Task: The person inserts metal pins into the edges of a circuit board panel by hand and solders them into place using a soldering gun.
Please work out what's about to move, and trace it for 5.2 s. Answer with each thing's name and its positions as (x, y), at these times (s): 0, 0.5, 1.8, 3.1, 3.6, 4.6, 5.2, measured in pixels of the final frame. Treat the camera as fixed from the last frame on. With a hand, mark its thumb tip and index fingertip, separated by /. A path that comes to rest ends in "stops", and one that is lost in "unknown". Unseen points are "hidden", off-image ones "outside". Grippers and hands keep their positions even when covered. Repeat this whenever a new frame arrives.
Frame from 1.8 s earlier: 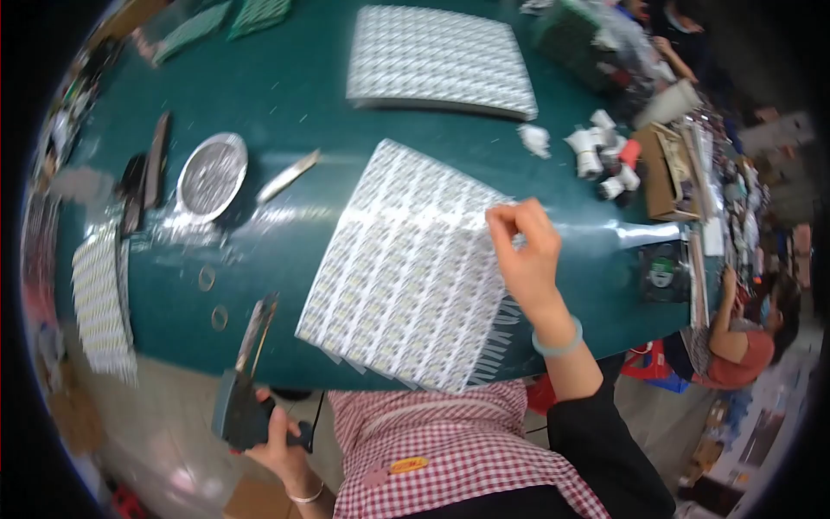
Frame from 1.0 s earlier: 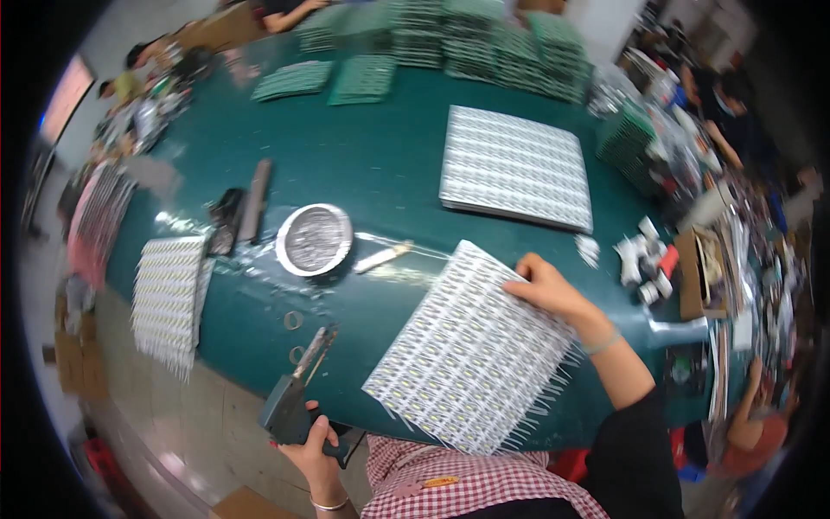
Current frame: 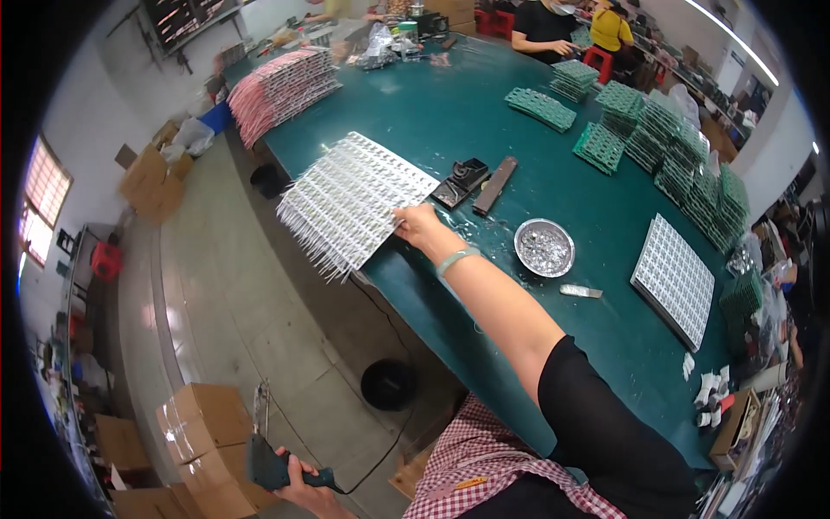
dark green soldering gun: (267, 461) (320, 360) (397, 353) (470, 335) (481, 343) (493, 353) (508, 354)
white LED circuit panel: (676, 278) (676, 278) (592, 408) (582, 396) stops
stack of white circuit panels: (670, 282) (670, 282) (670, 282) (673, 275) (666, 277) (638, 273) (647, 282)
left hand: (291, 458)/(270, 450) (354, 382)/(346, 362) (415, 374)/(414, 355) (468, 360)/(471, 346) (482, 375)/(481, 361) (488, 378)/(494, 368) (502, 381)/(504, 370)
right hand: (391, 207)/(393, 200) (610, 278)/(620, 256) (571, 449)/(577, 447) (683, 307)/(688, 310) (688, 318)/(690, 322) (689, 317)/(689, 317) (695, 321)/(692, 319)

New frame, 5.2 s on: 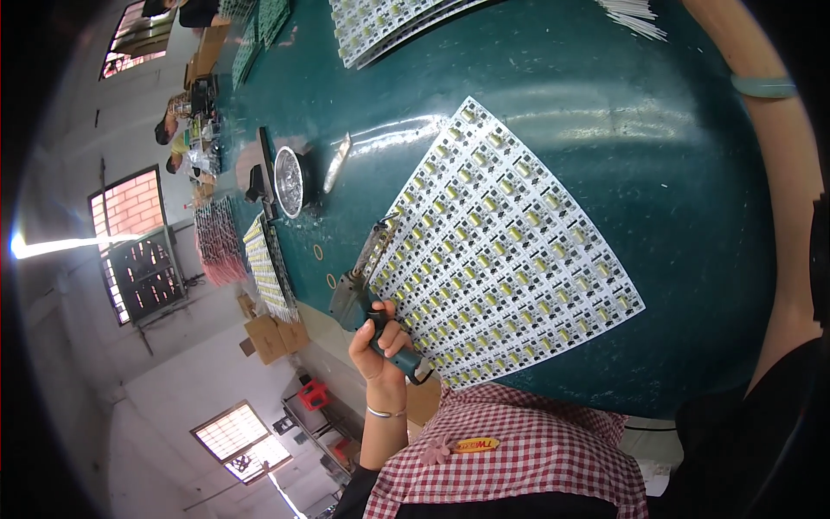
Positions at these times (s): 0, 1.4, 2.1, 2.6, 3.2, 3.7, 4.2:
dark green soldering gun: (353, 298) (353, 297) (349, 296) (355, 300) (354, 297) (336, 322) (336, 363)
stack of white circuit panels: (399, 22) outside outside outside stops
small bunch of white pins: (632, 16) (632, 16) (632, 16) (632, 16) (632, 16) (632, 16) (726, 56)
left hand: (366, 325)/(375, 305) (363, 323)/(372, 303) (362, 322)/(370, 302) (370, 323)/(377, 302) (378, 314)/(382, 284) (368, 337)/(361, 307) (371, 376)/(355, 341)
right hand: outside outside outside (525, 367)/(487, 331) (519, 344)/(482, 315) (728, 77)/(721, 46) (722, 74)/(723, 73)

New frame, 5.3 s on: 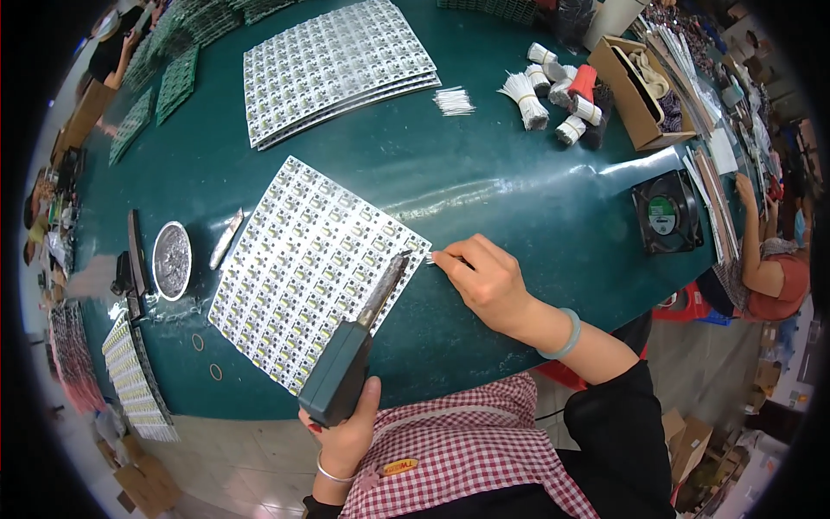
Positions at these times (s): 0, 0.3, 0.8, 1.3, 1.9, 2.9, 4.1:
dark green soldering gun: (341, 363) (354, 355) (359, 351) (345, 364) (359, 353) (354, 353) (340, 362)
left hand: (368, 383)/(345, 360) (373, 372)/(362, 360) (387, 370)/(375, 365) (371, 375)/(360, 366) (384, 371)/(374, 364) (375, 369)/(367, 361) (366, 376)/(351, 358)

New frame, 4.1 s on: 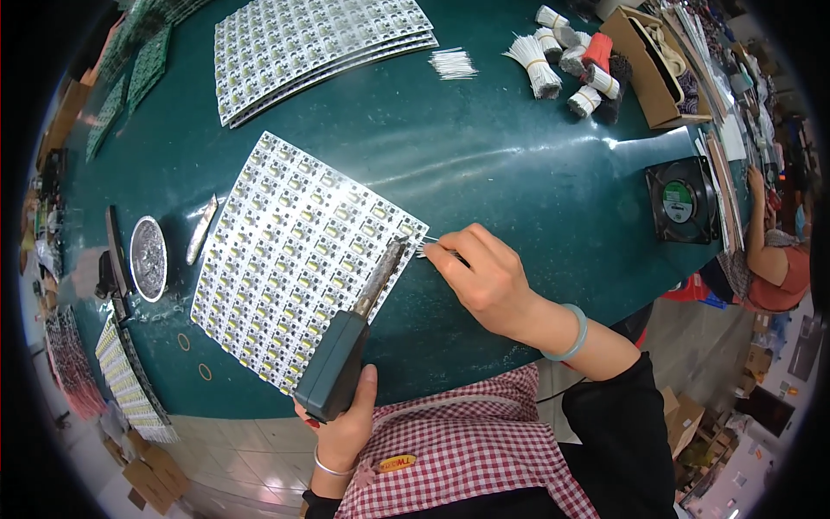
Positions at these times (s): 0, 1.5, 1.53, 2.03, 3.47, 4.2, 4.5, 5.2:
dark green soldering gun: (333, 357) (327, 372) (328, 371) stops
small bunch of white pins: (425, 250) (423, 262) (424, 260) (420, 261) (416, 267) hidden hidden (423, 260)
left hand: (362, 371)/(345, 353) (354, 380)/(335, 364) (355, 381)/(336, 364) (364, 378)/(349, 365) (361, 383)/(337, 363) (370, 380)/(352, 369) (362, 385)/(342, 369) (366, 380)/(339, 359)
right hand: (448, 265)/(438, 247) (449, 274)/(440, 259) (447, 273)/(437, 258) (442, 274)/(430, 256) (436, 281)/(428, 267) unknown

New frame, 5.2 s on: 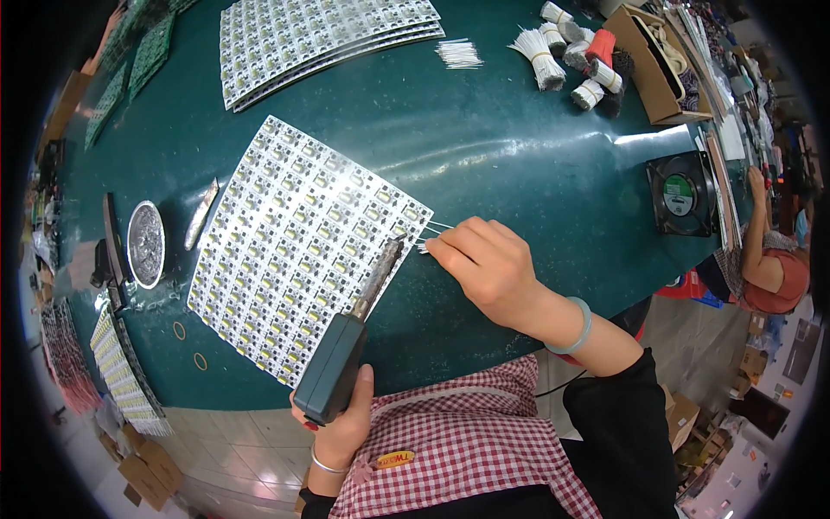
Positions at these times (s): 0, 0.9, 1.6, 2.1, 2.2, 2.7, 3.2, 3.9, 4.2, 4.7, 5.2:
dark green soldering gun: (333, 361) (335, 359) (317, 372) (331, 374) (331, 374) (338, 370) (328, 378) (328, 378) (334, 375) (334, 376) (327, 383)
small bunch of white pins: (427, 247) (421, 246) (414, 263) (413, 260) (414, 260) (411, 260) (412, 260) (408, 266) (408, 266) (413, 271) (418, 277)
left hand: (365, 370)/(339, 348) (361, 370)/(343, 351) (351, 379)/(329, 357) (362, 385)/(340, 362) (361, 384)/(340, 362) (364, 379)/(350, 367) (359, 387)/(338, 366) (359, 388)/(336, 366) (360, 385)/(339, 364) (361, 383)/(345, 371) (359, 393)/(335, 371)
right hand: (449, 260)/(442, 245) (445, 260)/(433, 241) (438, 275)/(427, 257) (433, 276)/(423, 261) (433, 277)/(422, 261) (435, 278)/(424, 260) (433, 276)/(421, 257) (429, 278)/(417, 265) (429, 276)/(417, 266) unknown

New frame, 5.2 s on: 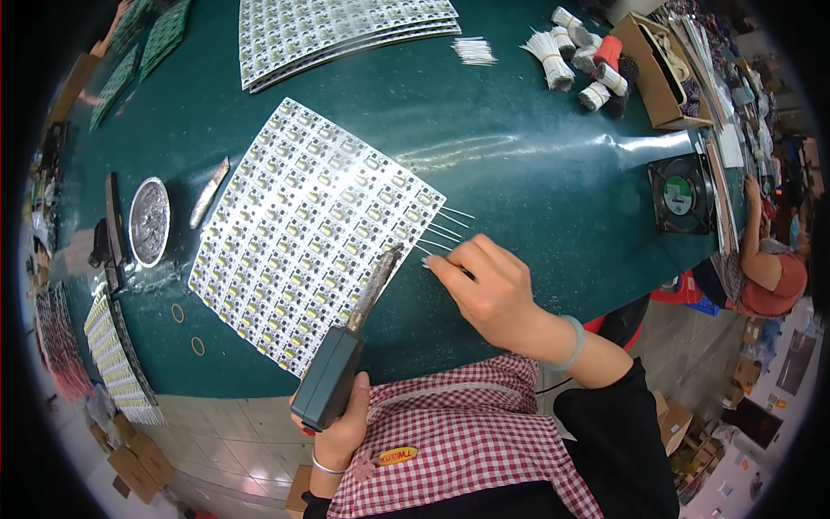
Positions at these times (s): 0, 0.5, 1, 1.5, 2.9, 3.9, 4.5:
small bunch of white pins: (429, 262) (415, 262) (413, 262) (414, 261) (430, 272) (411, 264) (412, 263)
right hand: (448, 273)/(437, 261) (436, 278)/(424, 261) (432, 271)/(423, 260) (432, 270)/(423, 258) (445, 282)/(437, 272) (427, 275)/(421, 266) (433, 279)/(421, 263)

